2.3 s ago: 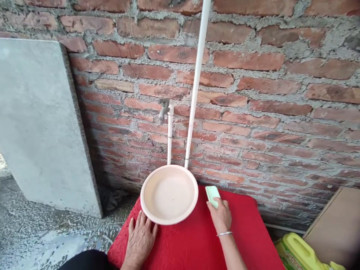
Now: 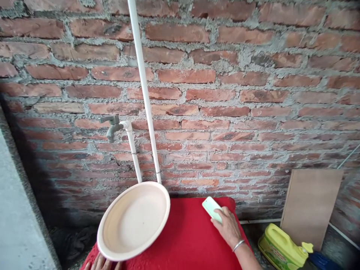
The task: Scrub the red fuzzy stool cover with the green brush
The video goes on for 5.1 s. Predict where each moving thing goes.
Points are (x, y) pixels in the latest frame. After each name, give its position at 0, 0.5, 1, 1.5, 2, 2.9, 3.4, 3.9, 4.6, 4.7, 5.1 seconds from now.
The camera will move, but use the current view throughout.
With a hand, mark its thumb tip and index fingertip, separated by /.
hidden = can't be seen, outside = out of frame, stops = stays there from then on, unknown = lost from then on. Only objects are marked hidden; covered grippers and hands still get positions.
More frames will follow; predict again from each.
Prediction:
light green scrub brush: (213, 208) (239, 215) (218, 212) (193, 210) (196, 205) (191, 223) (224, 237) (265, 254) (234, 250) (223, 256) outside
right hand: (214, 219)/(213, 212) (241, 215)/(240, 216) (217, 218)/(220, 216) (190, 217)/(193, 211) (194, 212)/(197, 207) (191, 237)/(191, 228) unknown

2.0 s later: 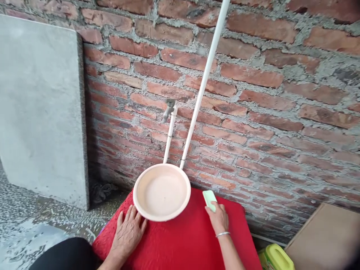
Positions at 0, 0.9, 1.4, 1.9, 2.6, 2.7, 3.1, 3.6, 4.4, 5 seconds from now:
light green scrub brush: (210, 200) (204, 214) (234, 239) (272, 269) (243, 253) (231, 254) (183, 257) (161, 269) (164, 252) (235, 258)
right hand: (208, 206)/(210, 202) (203, 226)/(203, 219) unknown

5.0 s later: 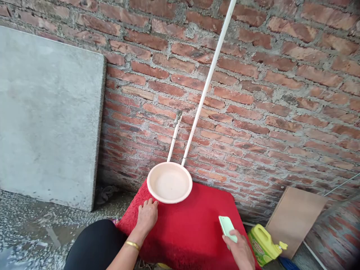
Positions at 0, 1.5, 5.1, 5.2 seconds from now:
light green scrub brush: (228, 228) (201, 193) (249, 232) (236, 227)
left hand: (154, 207)/(157, 205) (164, 219)/(169, 220) (167, 222)/(167, 211) (167, 222)/(167, 211)
right hand: (224, 234)/(226, 234) (198, 197)/(201, 194) (245, 238)/(244, 233) (236, 237)/(235, 229)

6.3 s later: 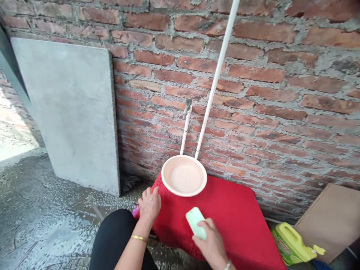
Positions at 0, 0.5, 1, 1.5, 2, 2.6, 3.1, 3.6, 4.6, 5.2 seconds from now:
light green scrub brush: (197, 223) (232, 225) (186, 211) (237, 227) (261, 250) (203, 252) (258, 247) (225, 211) (279, 237) (237, 226)
left hand: (158, 196)/(158, 191) (157, 200)/(156, 196) (156, 200)/(156, 195) (182, 208)/(186, 206) (186, 212)/(190, 206) (184, 210)/(188, 206) (184, 208)/(188, 206) (185, 211)/(188, 206) stops
right hand: (198, 235)/(197, 227) (229, 233)/(230, 228) (189, 224)/(188, 213) (235, 237)/(235, 230) (259, 259)/(260, 250) outside/(205, 253) (268, 269)/(256, 251) (225, 223)/(225, 213) (274, 239)/(275, 235) (238, 240)/(237, 230)

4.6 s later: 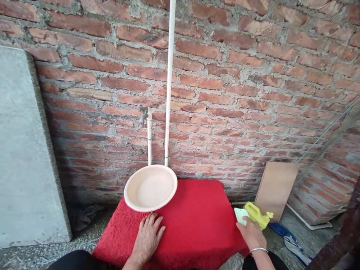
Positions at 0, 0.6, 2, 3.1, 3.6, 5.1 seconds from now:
light green scrub brush: (242, 217) (209, 222) (179, 195) (192, 182) (208, 177) (191, 195)
right hand: (238, 220)/(239, 217) (211, 235)/(210, 225) (179, 204)/(179, 198) (193, 186)/(194, 183) (208, 180)/(208, 180) (190, 202)/(191, 198)

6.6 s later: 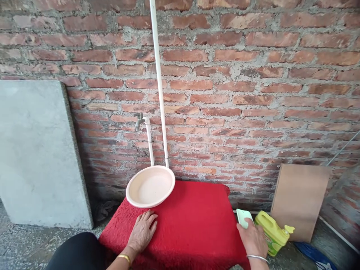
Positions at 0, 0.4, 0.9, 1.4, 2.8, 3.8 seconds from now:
light green scrub brush: (245, 219) (183, 215) (238, 214) (179, 220) (242, 238) (161, 226)
left hand: (154, 222)/(157, 217) (153, 221)/(157, 217) (155, 221)/(158, 217) (154, 221)/(158, 217) (156, 222)/(161, 217) (124, 215)/(122, 213)
right hand: (239, 221)/(241, 218) (185, 225)/(184, 218) (233, 217)/(235, 215) (181, 231)/(181, 223) (235, 242)/(241, 238) (160, 238)/(162, 231)

